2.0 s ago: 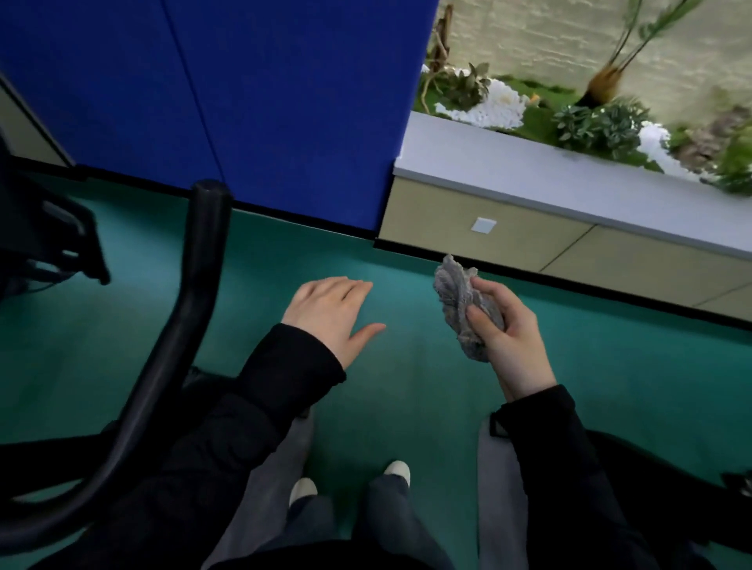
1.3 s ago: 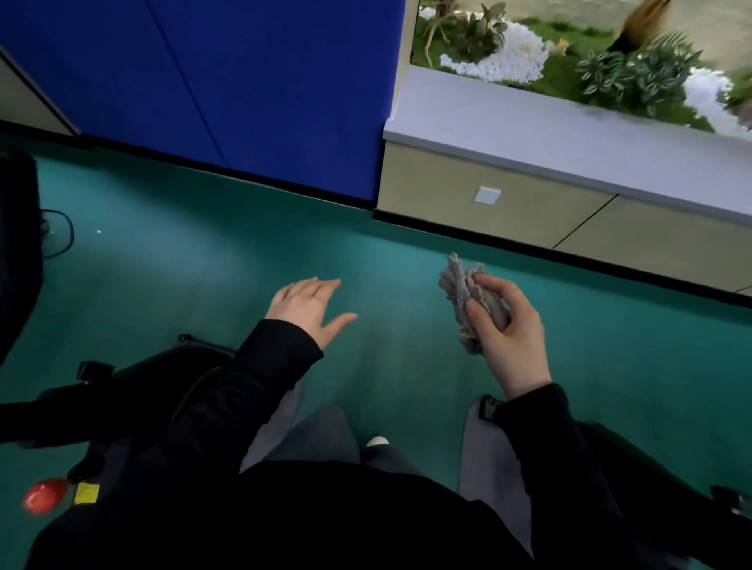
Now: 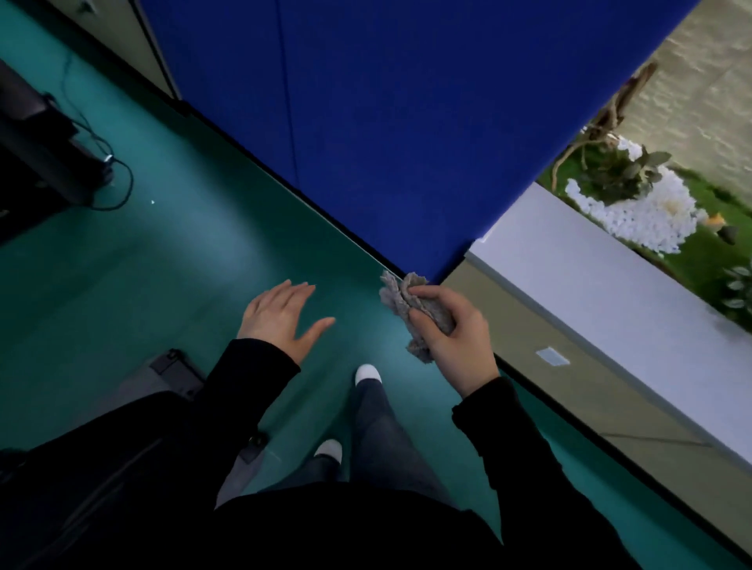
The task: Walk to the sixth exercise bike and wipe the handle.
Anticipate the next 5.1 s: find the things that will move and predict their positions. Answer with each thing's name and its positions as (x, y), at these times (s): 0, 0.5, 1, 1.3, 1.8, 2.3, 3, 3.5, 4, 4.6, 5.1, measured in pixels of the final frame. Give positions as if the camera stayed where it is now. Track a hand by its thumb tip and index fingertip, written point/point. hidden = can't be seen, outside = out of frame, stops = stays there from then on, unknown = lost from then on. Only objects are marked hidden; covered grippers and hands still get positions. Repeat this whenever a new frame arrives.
crumpled gray cleaning cloth: (415, 310) (391, 178) (312, 117) (235, 58) (146, 14) outside outside outside outside outside outside
left hand: (328, 316)/(309, 283) (314, 226)/(286, 209) (262, 178)/(231, 173) (194, 129)/(165, 122) (110, 100)/(82, 113) (32, 49)/outside outside outside outside outside outside
right hand: (411, 313)/(406, 295) (389, 181)/(382, 167) (309, 120)/(298, 106) (233, 61)/(222, 49) (145, 16)/(125, 4) outside outside outside outside outside outside

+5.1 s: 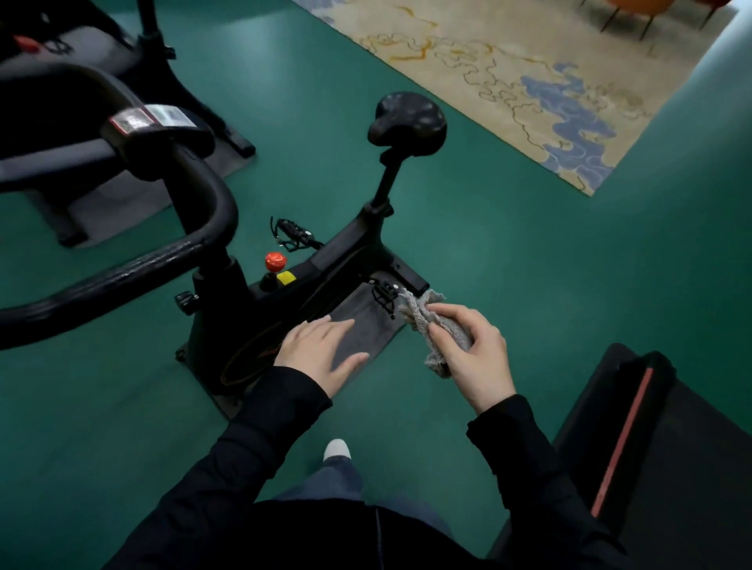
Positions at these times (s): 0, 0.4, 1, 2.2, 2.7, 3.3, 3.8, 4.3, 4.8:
crumpled gray cleaning cloth: (432, 327) (386, 277) (368, 209) (150, 218) outside outside outside outside outside
left hand: (366, 347)/(352, 311) (332, 326)/(311, 300) (331, 281)/(293, 276) (174, 346)/(108, 378) (47, 339)/outside (14, 328)/outside (18, 332)/outside (21, 333)/outside (19, 330)/outside
right hand: (429, 326)/(424, 311) (383, 278)/(375, 264) (368, 213)/(356, 205) (151, 218)/(122, 214) outside outside outside outside outside

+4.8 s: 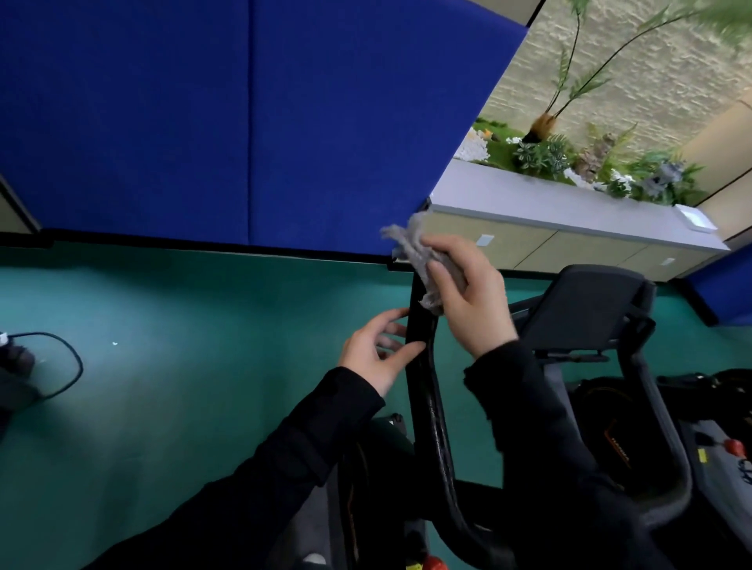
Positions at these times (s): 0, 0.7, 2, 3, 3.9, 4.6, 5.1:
crumpled gray cleaning cloth: (423, 257) (404, 302) (442, 274) (436, 338) (432, 384) (434, 392) (434, 366)
left hand: (420, 344)/(415, 308) (421, 344)/(412, 330) (414, 338)/(416, 328) (439, 288)/(437, 278) (437, 287)/(434, 278) (429, 290)/(411, 242) (447, 325)/(439, 322)
right hand: (436, 263)/(422, 242) (398, 292)/(395, 295) (444, 268)/(448, 279) (442, 315)/(432, 301) (407, 369)/(429, 382) (426, 388)/(447, 370) (414, 378)/(429, 370)

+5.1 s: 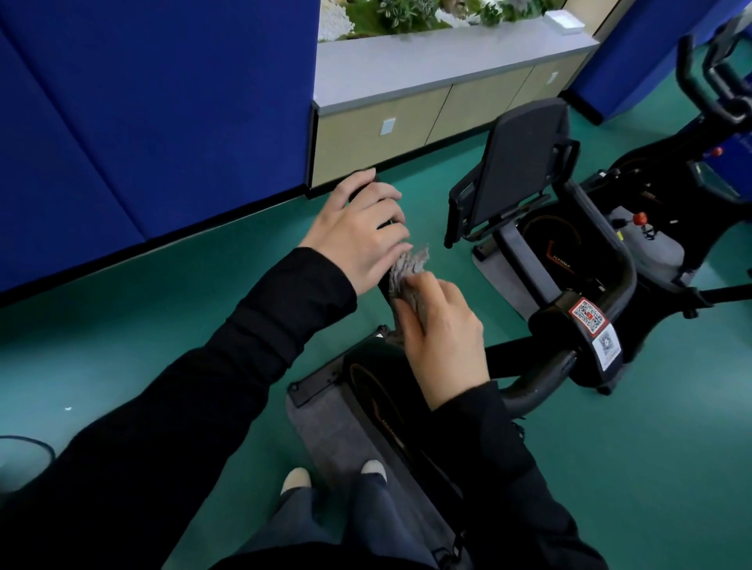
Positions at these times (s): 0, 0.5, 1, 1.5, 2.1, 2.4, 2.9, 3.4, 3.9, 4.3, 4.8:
crumpled gray cleaning cloth: (409, 280) (434, 315) (453, 333) (442, 334) (463, 364) (432, 330) (423, 335) (440, 363) (354, 339) (379, 339) (408, 380)
right hand: (396, 300)/(406, 285) (419, 300)/(412, 290) (428, 318)/(421, 328) (433, 322)/(439, 307) (461, 358)/(476, 357) (421, 324)/(436, 325) (409, 324)/(420, 334) (424, 348)/(433, 361) (349, 330)/(369, 332) (380, 318)/(397, 332) (419, 357)/(428, 381)

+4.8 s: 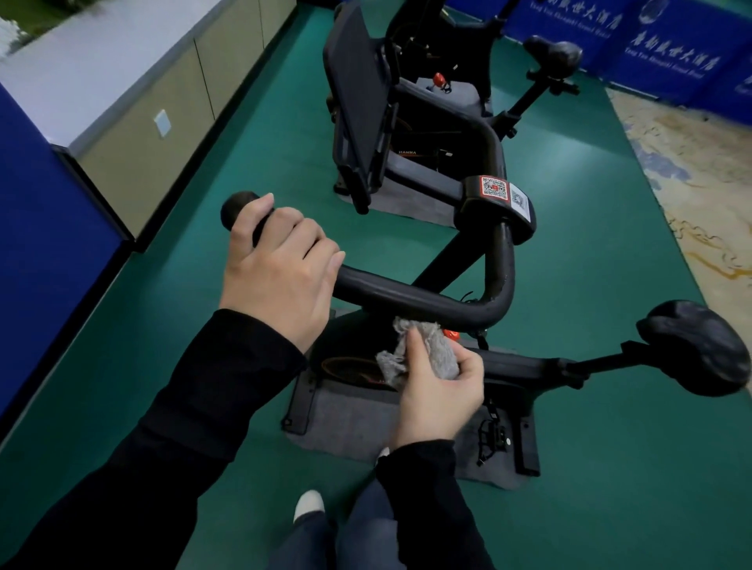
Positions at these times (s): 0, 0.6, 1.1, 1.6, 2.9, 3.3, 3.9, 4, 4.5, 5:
crumpled gray cleaning cloth: (418, 351) (449, 355) (470, 290) (456, 297) hidden hidden (506, 278) (504, 261) (497, 259) (494, 250)
left hand: (329, 236)/(317, 251) (370, 252)/(350, 250) (398, 277)/(384, 277) (391, 271)/(385, 275) (436, 289)/(412, 281) (436, 289)/(413, 281) (467, 288)/(438, 287) (468, 288)/(438, 290) stops
right hand: (411, 325)/(435, 338) (447, 333)/(469, 345) (477, 285)/(488, 274) (468, 304)/(466, 286) unknown

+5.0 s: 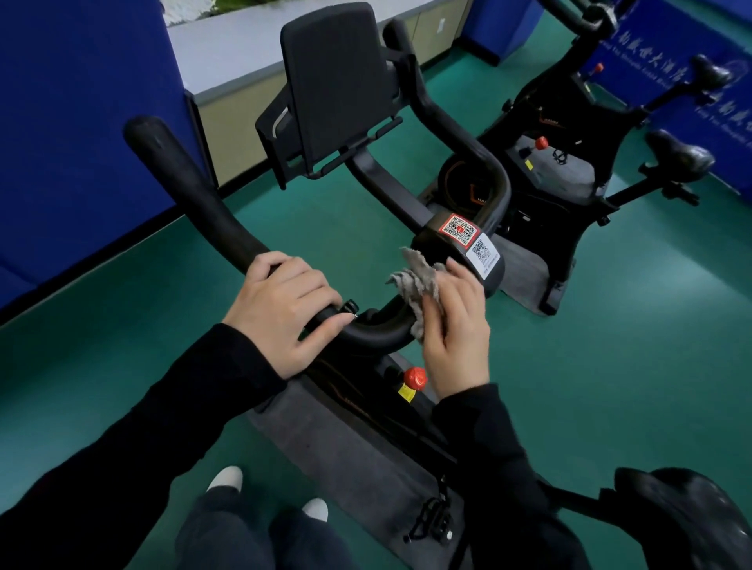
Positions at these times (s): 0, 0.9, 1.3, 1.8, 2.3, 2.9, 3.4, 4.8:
crumpled gray cleaning cloth: (419, 288) (396, 302) (361, 307) (335, 293) (351, 314) (385, 373) (374, 371) (447, 539)
left hand: (349, 300)/(331, 302) (348, 303)/(327, 302) (320, 282)/(307, 272) (293, 263)/(290, 266) (286, 268)/(289, 268) (287, 268)/(290, 267) (290, 264)/(293, 263) (370, 431)/(381, 407)
right hand: (427, 293)/(423, 275) (400, 289)/(387, 289) (362, 305)/(351, 304) (345, 296)/(348, 276) (369, 330)/(371, 302) (387, 377)/(418, 371) (357, 380)/(403, 365) (445, 535)/(477, 517)

